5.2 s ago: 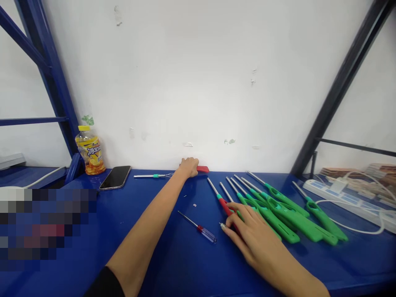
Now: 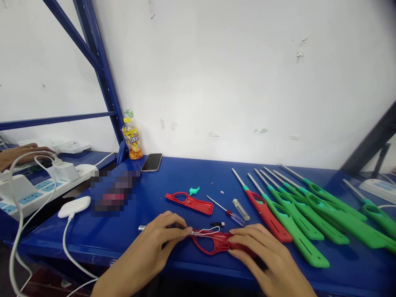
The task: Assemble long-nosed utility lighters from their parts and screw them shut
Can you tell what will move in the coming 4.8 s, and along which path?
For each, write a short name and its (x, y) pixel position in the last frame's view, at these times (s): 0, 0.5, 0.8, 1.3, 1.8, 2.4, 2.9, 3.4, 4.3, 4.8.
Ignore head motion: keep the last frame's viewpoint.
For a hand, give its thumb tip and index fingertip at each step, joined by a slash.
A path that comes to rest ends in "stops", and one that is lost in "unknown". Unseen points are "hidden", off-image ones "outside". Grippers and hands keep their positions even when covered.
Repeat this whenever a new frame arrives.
green plastic trigger: (194, 191) (194, 191) (194, 191) (194, 191) (194, 191) (194, 191) (194, 191) (198, 189) (200, 234) (204, 237)
left hand: (184, 233)/(197, 239) (185, 231)/(195, 238) (183, 231)/(194, 238) (183, 231)/(197, 232) (184, 231)/(198, 233) (184, 230)/(197, 230) (183, 232)/(196, 225) (201, 191)/(199, 186) (205, 218)/(205, 227) (199, 226)/(205, 227)
right hand: (234, 249)/(227, 245) (233, 248)/(225, 243) (233, 227)/(217, 222) (221, 222)/(217, 224) (224, 235)/(216, 230) (227, 243)/(226, 246) (224, 243)/(226, 249) (224, 243)/(224, 246) (225, 240)/(221, 243) (227, 238)/(222, 241)

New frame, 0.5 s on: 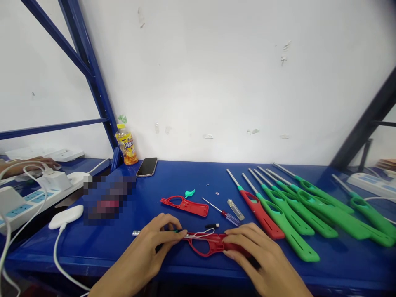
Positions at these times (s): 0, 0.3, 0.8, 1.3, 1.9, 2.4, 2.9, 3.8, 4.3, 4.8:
green plastic trigger: (189, 193) (189, 193) (189, 193) (189, 193) (189, 193) (189, 193) (193, 192) (195, 237) (199, 239) (202, 245)
left hand: (180, 234)/(190, 241) (178, 235)/(190, 241) (178, 235)/(192, 235) (179, 234)/(193, 236) (179, 234)/(192, 232) (178, 236)/(191, 228) (196, 193)/(194, 189) (199, 220)/(199, 229) (193, 229)/(200, 229) (196, 246)/(207, 245)
right hand: (227, 248)/(220, 244) (227, 228)/(211, 223) (215, 223)/(212, 226) (218, 236)/(210, 231) (221, 244)/(220, 248) (218, 244)/(221, 250) (218, 244)/(219, 247) (219, 241)/(216, 245) stops

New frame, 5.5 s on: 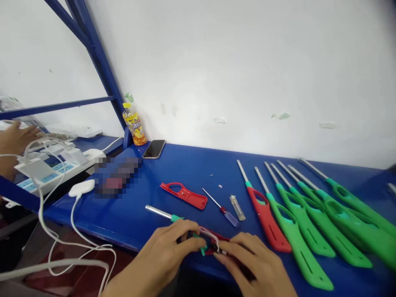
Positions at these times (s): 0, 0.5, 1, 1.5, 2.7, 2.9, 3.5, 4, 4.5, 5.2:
red lighter shell half: (215, 245) (222, 236) (227, 243) (228, 243) (228, 242) (229, 243) (229, 245) (231, 245) (232, 247) (234, 248)
green plastic trigger: (200, 245) (207, 232) (202, 228) (211, 232) (221, 243) (221, 244) (218, 243) (222, 243) (224, 243) (227, 245)
left hand: (185, 231)/(202, 237) (196, 228)/(209, 223) (188, 225)/(205, 218) (190, 233)/(215, 222) (205, 237)/(217, 237) (207, 236)/(218, 237) (197, 230)/(217, 235) (207, 231)/(218, 236) (210, 233)/(221, 239) (208, 232)/(222, 237)
right hand: (218, 244)/(210, 240) (225, 243)/(214, 237) (235, 249)/(222, 242) (233, 246)/(222, 242) (235, 245)/(227, 245) (234, 245)/(227, 246) (232, 245)/(226, 247) (232, 242)/(229, 246) (234, 243)/(236, 248) (237, 241)/(240, 256)

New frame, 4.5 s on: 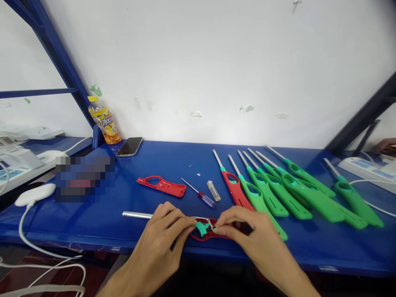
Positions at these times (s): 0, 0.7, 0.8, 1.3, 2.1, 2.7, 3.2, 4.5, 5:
metal nozzle with green collar and wires: (155, 217) (157, 219) (157, 219) (155, 217) (159, 215) (160, 216) (160, 216) (161, 218) (163, 219)
green plastic trigger: (202, 228) (205, 229) (206, 229) (201, 224) (205, 229) (207, 230) (208, 232) (208, 234) (200, 234)
left hand: (189, 223)/(200, 226) (188, 223)/(201, 223) (187, 221)/(202, 221) (186, 217)/(199, 215) (183, 222)/(204, 221) (184, 225)/(205, 222) (184, 224)/(206, 224) (201, 242)/(207, 229) (179, 224)/(195, 212)
right hand: (213, 227)/(215, 232) (217, 225)/(220, 238) (217, 225)/(219, 237) (217, 220)/(208, 226) (221, 231)/(214, 233) (224, 230)/(215, 232) (223, 231)/(215, 233) (217, 236)/(219, 245) (219, 241)/(218, 247)

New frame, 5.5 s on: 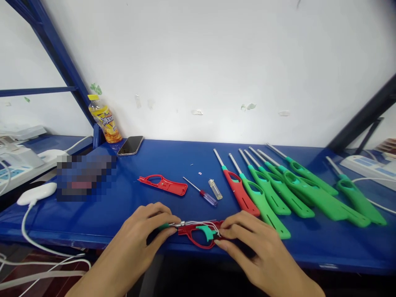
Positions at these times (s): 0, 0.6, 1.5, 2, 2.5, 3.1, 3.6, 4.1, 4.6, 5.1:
red lighter shell half: (215, 235) (215, 236) (214, 232) (212, 231) (214, 230) (211, 224) stops
metal nozzle with green collar and wires: (164, 226) (164, 229) (157, 223) (157, 222) (160, 220) (155, 219) (155, 228) stops
clear gas cartridge: (215, 190) (215, 190) (215, 190) (215, 190) (215, 190) (215, 190) (215, 192) (214, 182) (222, 190) (214, 179)
left hand: (172, 222)/(181, 223) (171, 228)/(186, 230) (180, 218)/(194, 212) (178, 218)/(197, 219) (177, 218)/(198, 220) (177, 218)/(194, 213) (194, 176)/(196, 177) (205, 171)/(202, 166) (193, 163)/(201, 162) (196, 164)/(199, 169)
right hand: (220, 240)/(222, 244) (220, 240)/(221, 243) (225, 239)/(213, 240) (225, 235)/(212, 238) (226, 229)/(218, 225) (222, 232)/(212, 224) (209, 182)/(221, 187) (216, 180)/(222, 185) (221, 182)/(225, 192) (212, 185)/(214, 186)

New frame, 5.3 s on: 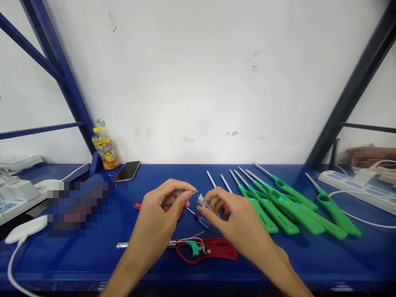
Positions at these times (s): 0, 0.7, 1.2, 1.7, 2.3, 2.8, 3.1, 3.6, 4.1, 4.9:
metal nozzle with green collar and wires: (167, 244) (167, 244) (167, 244) (167, 244) (178, 243) (132, 245) stops
clear gas cartridge: (204, 204) (207, 203) (209, 208) (212, 216) (219, 203) (211, 223) (215, 219) (213, 223) stops
tiny white plastic connector: (195, 192) (202, 195) (204, 198) (206, 207) hidden hidden hidden hidden hidden hidden
left hand: (192, 191)/(195, 196) (201, 194)/(202, 195) (196, 196)/(202, 201) (195, 206)/(191, 234) (194, 219)/(200, 221) (197, 228)/(204, 241) (197, 225)/(207, 233) (199, 222)/(208, 236) (201, 224)/(205, 236) (201, 224)/(205, 239)
right hand: (201, 209)/(204, 209) (204, 207)/(206, 211) (204, 212)/(209, 217) (207, 222)/(217, 228) (216, 208)/(214, 212) (208, 228)/(213, 235) (213, 224)/(213, 230) (214, 227)/(213, 233) (212, 225)/(214, 233) (212, 230)/(212, 236)

